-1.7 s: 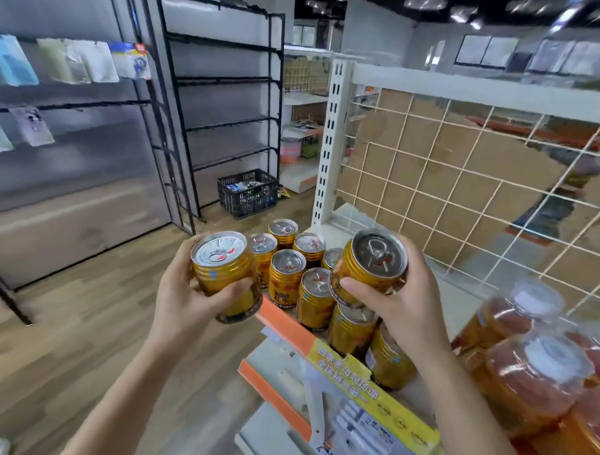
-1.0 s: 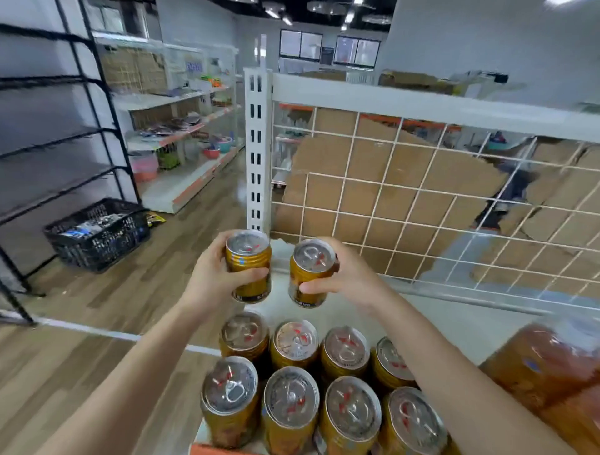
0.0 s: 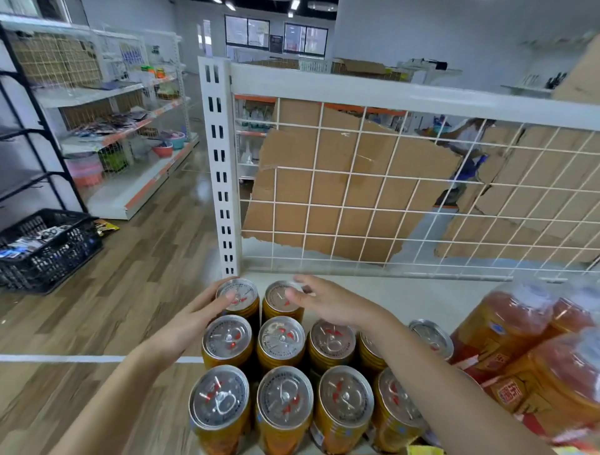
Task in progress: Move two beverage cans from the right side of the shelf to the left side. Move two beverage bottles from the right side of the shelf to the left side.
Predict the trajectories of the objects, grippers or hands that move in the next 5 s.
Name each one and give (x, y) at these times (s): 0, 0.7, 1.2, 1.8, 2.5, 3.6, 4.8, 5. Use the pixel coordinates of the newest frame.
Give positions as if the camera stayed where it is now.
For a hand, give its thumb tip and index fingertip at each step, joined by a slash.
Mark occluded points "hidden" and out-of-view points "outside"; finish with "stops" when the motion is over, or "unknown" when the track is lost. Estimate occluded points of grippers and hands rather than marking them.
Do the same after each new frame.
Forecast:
left hand: (236, 295)/(244, 279) (411, 454)/(413, 391) outside outside outside outside outside outside
right hand: (283, 289)/(288, 277) outside outside unknown

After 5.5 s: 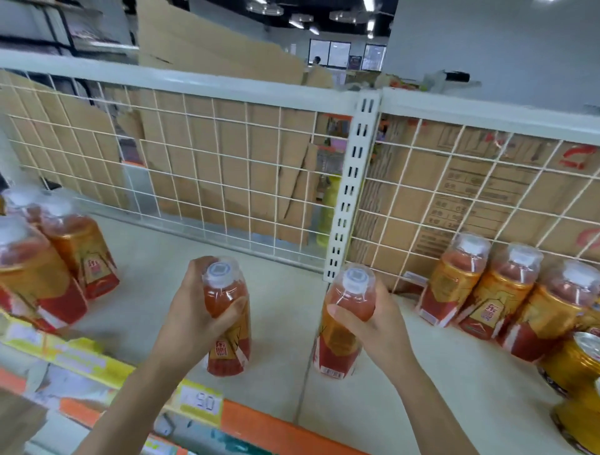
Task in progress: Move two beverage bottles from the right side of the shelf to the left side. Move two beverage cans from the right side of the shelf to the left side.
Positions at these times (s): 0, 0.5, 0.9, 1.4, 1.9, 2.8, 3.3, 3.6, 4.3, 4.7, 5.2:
orange drink bottle with clear cap: (227, 317) (126, 295) (94, 290) (92, 287) (85, 283) stops
orange drink bottle with clear cap: (344, 322) (235, 288) (153, 266) (119, 250) stops
gold beverage can: (581, 417) (581, 417) (581, 417) (581, 417) (581, 417) (581, 417) (581, 417) (581, 417) (594, 412) (534, 429) outside
left hand: (240, 302)/(222, 270) (133, 272)/(106, 245) (94, 268)/(48, 238) (95, 263)/(36, 219) (71, 302)/(30, 240) (288, 412)/(279, 358) (469, 408)/(468, 361) (522, 368)/(519, 332) outside outside/(554, 419) outside
right hand: (325, 308)/(348, 273) (206, 276)/(240, 243) (119, 252)/(147, 224) (75, 237)/(104, 213) (127, 283)/(153, 238) outside outside outside outside outside outside/(545, 432)

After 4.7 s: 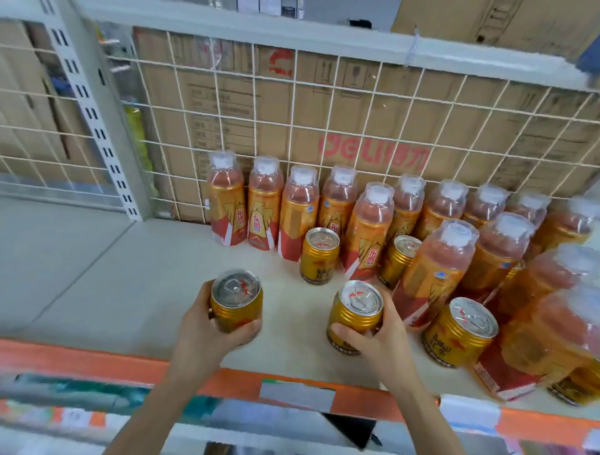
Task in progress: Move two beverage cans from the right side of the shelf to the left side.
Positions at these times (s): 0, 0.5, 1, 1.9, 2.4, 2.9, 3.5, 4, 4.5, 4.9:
gold beverage can: (236, 304) outside outside hidden outside outside outside outside outside outside
gold beverage can: (355, 316) (186, 324) outside outside outside outside outside outside outside outside
left hand: (260, 329)/(237, 290) (3, 444)/outside outside unknown
right hand: (331, 330)/(354, 291) (165, 357)/(181, 293) outside outside outside outside outside outside outside outside

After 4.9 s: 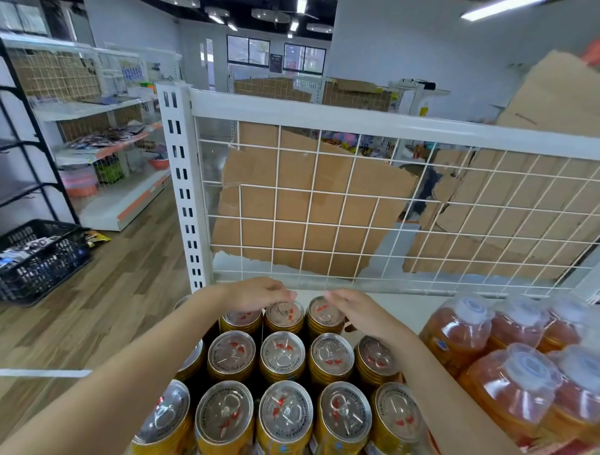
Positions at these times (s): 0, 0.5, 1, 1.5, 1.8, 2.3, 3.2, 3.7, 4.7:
left hand: (298, 291)/(288, 286) (286, 324)/(288, 292) (289, 443)/(292, 393) outside outside outside outside outside outside
right hand: (322, 291)/(319, 292) (357, 336)/(361, 302) outside outside unknown

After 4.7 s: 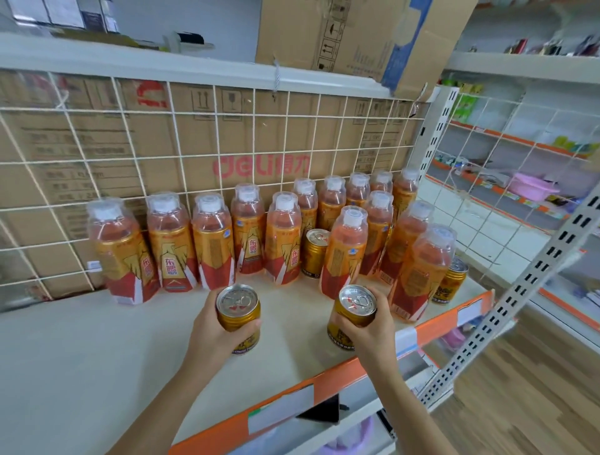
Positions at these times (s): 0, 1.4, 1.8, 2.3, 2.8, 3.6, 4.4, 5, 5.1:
gold beverage can: (352, 316) outside hidden hidden hidden hidden hidden hidden hidden
right hand: (331, 316)/(356, 288) outside unknown

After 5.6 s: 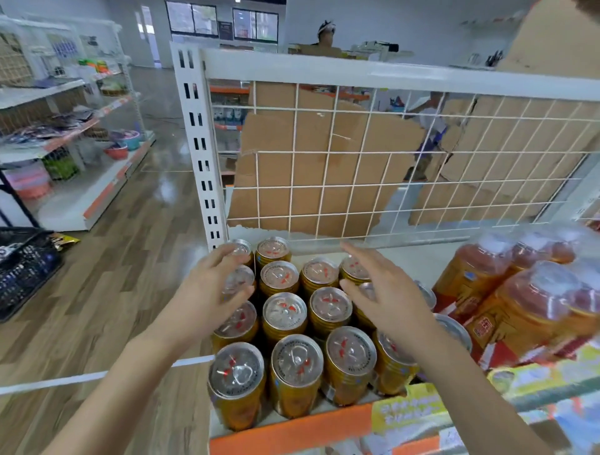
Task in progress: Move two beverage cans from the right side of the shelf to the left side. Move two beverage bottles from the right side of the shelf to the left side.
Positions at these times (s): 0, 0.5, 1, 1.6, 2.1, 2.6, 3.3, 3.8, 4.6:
left hand: (251, 286)/(251, 254) (454, 395)/(421, 347) outside outside outside outside outside outside outside
right hand: (338, 278)/(338, 239) outside outside outside outside outside outside outside outside

